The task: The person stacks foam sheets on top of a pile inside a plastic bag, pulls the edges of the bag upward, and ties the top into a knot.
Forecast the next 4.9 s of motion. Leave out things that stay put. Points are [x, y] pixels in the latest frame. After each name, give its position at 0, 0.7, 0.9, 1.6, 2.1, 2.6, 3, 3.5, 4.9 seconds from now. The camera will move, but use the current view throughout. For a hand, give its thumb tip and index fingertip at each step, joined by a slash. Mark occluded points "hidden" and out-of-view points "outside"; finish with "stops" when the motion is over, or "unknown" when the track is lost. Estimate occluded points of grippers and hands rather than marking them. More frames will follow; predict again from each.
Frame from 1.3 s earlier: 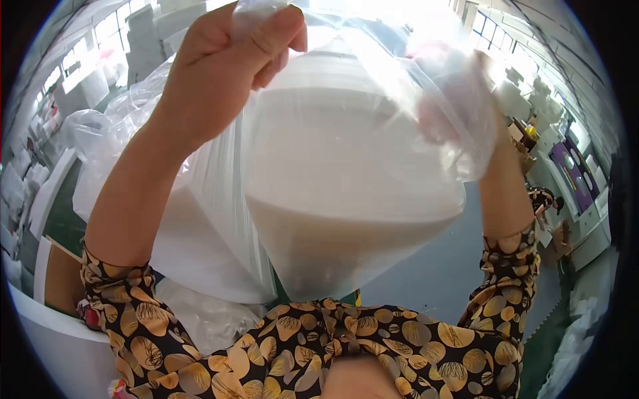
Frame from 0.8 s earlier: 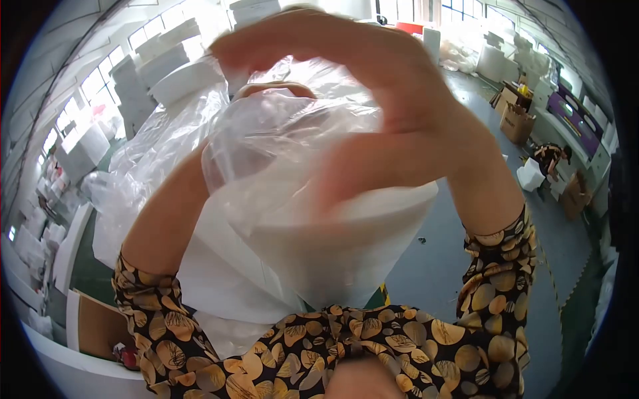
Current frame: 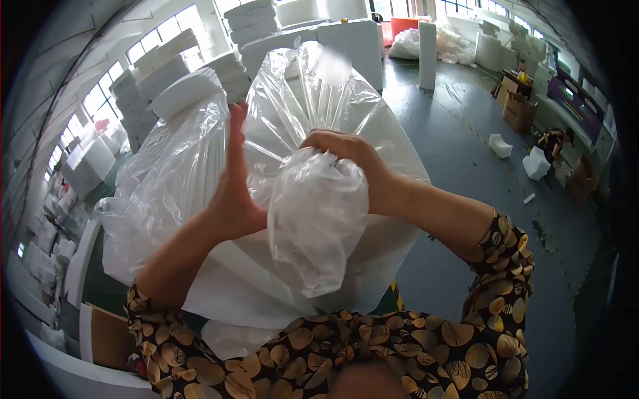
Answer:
clear plastic bag of foam sheets: [329, 180] [330, 189] [320, 181] [294, 189] [288, 216] [290, 205] [305, 189] [308, 185] [315, 185]
left hand: [310, 200]/[260, 123] [350, 187]/[357, 152] [349, 183]/[355, 182] [346, 180]/[339, 200] [343, 207]/[347, 203] [348, 192]/[361, 187] [345, 188]/[347, 189] [347, 203]/[352, 206] [349, 207]/[351, 204]
right hand: [310, 194]/[298, 155] [285, 230]/[263, 210] [271, 163]/[266, 154] [365, 127]/[369, 121] [355, 198]/[376, 179] [349, 269]/[318, 218] [364, 202]/[382, 196] [353, 241]/[350, 213] [365, 195]/[369, 171]

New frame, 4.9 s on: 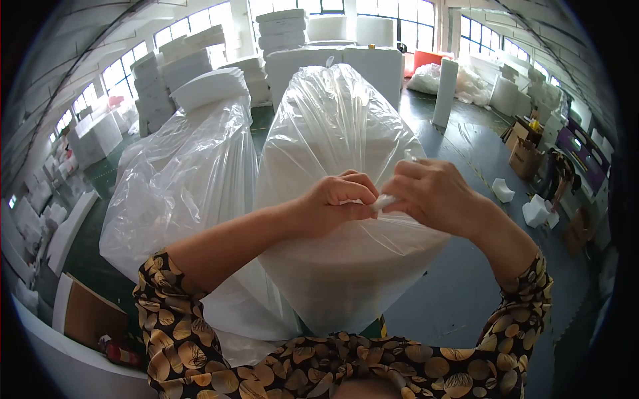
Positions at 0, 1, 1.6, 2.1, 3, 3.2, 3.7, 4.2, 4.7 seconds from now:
clear plastic bag of foam sheets: [347, 195] [361, 205] [354, 200] [355, 201] [347, 207] [347, 206] [347, 207] [352, 205] [359, 202]
left hand: [372, 218]/[374, 215] [352, 199]/[353, 193] [358, 200]/[353, 204] [356, 203]/[355, 204] [343, 196]/[350, 197] [337, 194]/[343, 195] [338, 196]/[341, 195] [351, 202]/[357, 184] [361, 199]/[368, 200]
right hand: [388, 209]/[394, 190] [381, 194]/[381, 191] [373, 208]/[373, 202] [368, 203]/[373, 200] [358, 197]/[356, 184] [358, 200]/[354, 198] [350, 201]/[355, 200] [354, 194]/[352, 190] [365, 186]/[366, 189]

